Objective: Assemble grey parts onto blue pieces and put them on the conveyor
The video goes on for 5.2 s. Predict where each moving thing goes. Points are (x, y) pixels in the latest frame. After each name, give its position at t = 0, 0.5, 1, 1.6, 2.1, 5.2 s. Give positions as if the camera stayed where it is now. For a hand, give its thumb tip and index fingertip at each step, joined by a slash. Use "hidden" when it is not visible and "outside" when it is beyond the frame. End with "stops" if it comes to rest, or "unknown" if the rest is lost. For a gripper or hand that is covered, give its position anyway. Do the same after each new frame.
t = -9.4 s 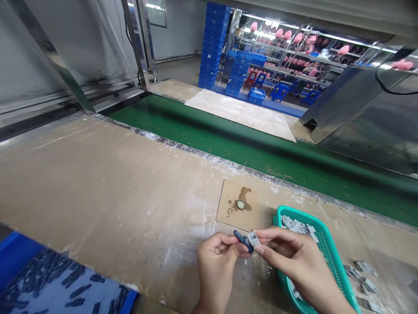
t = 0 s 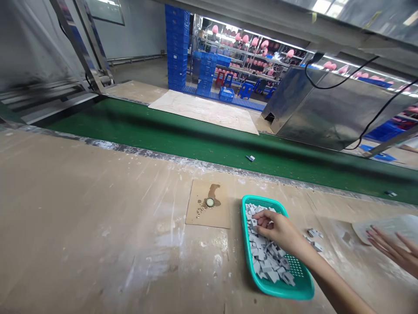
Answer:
small grey plastic part: (254, 222) (251, 222) (233, 216) (202, 207) (197, 223) (247, 177)
dark blue plastic piece: hidden hidden outside (164, 268) (186, 252) (243, 177)
right hand: (257, 225)/(253, 221) (254, 224)/(253, 219) (240, 213)/(236, 204) (215, 205)/(211, 201) (214, 223)/(214, 213) (213, 206)/(211, 202)

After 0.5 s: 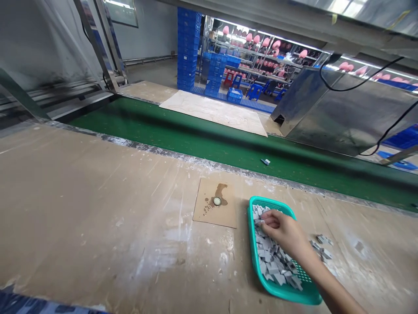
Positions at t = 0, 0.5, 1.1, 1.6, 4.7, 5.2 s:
small grey plastic part: (259, 222) (243, 213) (211, 204) (208, 218) (259, 176) (259, 176)
dark blue plastic piece: hidden (131, 306) (176, 256) (195, 244) (255, 176) (255, 176)
small grey plastic part: hidden hidden hidden hidden (211, 205) (207, 245)
dark blue plastic piece: hidden hidden hidden hidden (171, 299) (218, 240)
right hand: (262, 224)/(261, 220) (249, 211)/(245, 203) (222, 203)/(218, 199) (222, 220)/(222, 211) (221, 204)/(218, 200) (226, 248)/(226, 234)

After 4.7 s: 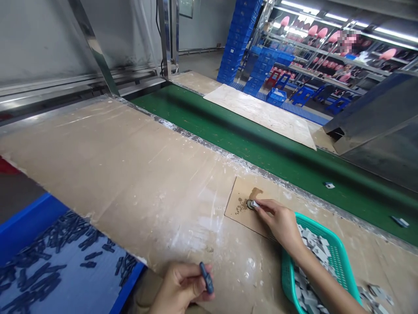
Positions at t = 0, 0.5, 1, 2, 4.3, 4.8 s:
small grey plastic part: (253, 204) (274, 245) (271, 229) (389, 214) stops
dark blue plastic piece: (206, 277) (251, 241) (257, 225) (389, 216) stops
stained cardboard square with small cap: (250, 206) (250, 206) (250, 206) (252, 239) (240, 250) (240, 250)
left hand: (210, 280)/(209, 270) (255, 242)/(254, 234) (253, 232)/(255, 219) (244, 298)/(253, 269) unknown
right hand: (257, 206)/(253, 201) (274, 252)/(271, 239) (270, 230)/(265, 222) (346, 301)/(334, 284) (301, 261)/(293, 250) (338, 275)/(321, 264)

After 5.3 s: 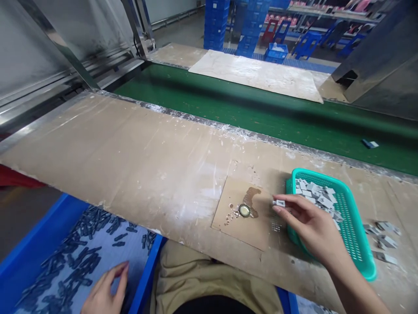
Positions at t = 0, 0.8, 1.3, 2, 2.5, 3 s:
small grey plastic part: (280, 203) (269, 204) (256, 205) (257, 205) (256, 205) (259, 222)
dark blue plastic piece: hidden hidden hidden (120, 265) (220, 220) (239, 217)
left hand: (133, 264)/(136, 256) (248, 236)/(235, 199) unknown
right hand: (275, 207)/(273, 199) (270, 209)/(264, 201) (259, 210)/(252, 205) (262, 208)/(258, 202) (261, 209)/(259, 203) (264, 233)/(263, 223)

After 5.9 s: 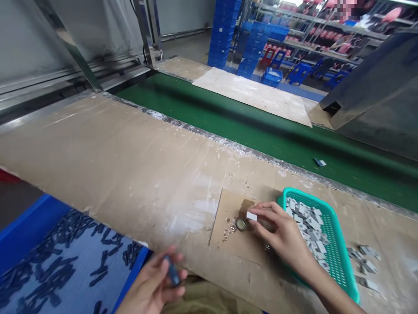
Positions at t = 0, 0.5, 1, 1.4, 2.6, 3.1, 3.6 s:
small grey plastic part: (251, 216) (242, 223) (246, 233) (239, 229) (326, 165) stops
dark blue plastic piece: (172, 270) (215, 248) (242, 239) (243, 231) (320, 162) stops
small grey plastic part: hidden hidden hidden hidden hidden (305, 220) (247, 221)
left hand: (170, 263)/(170, 251) (218, 252)/(216, 246) (241, 238)/(241, 235) (242, 229)/(244, 233) unknown
right hand: (254, 221)/(247, 214) (248, 227)/(243, 222) (256, 244)/(254, 237) (248, 241)/(246, 233) (289, 211)/(283, 204) (308, 214)/(290, 209) (251, 226)/(245, 221)

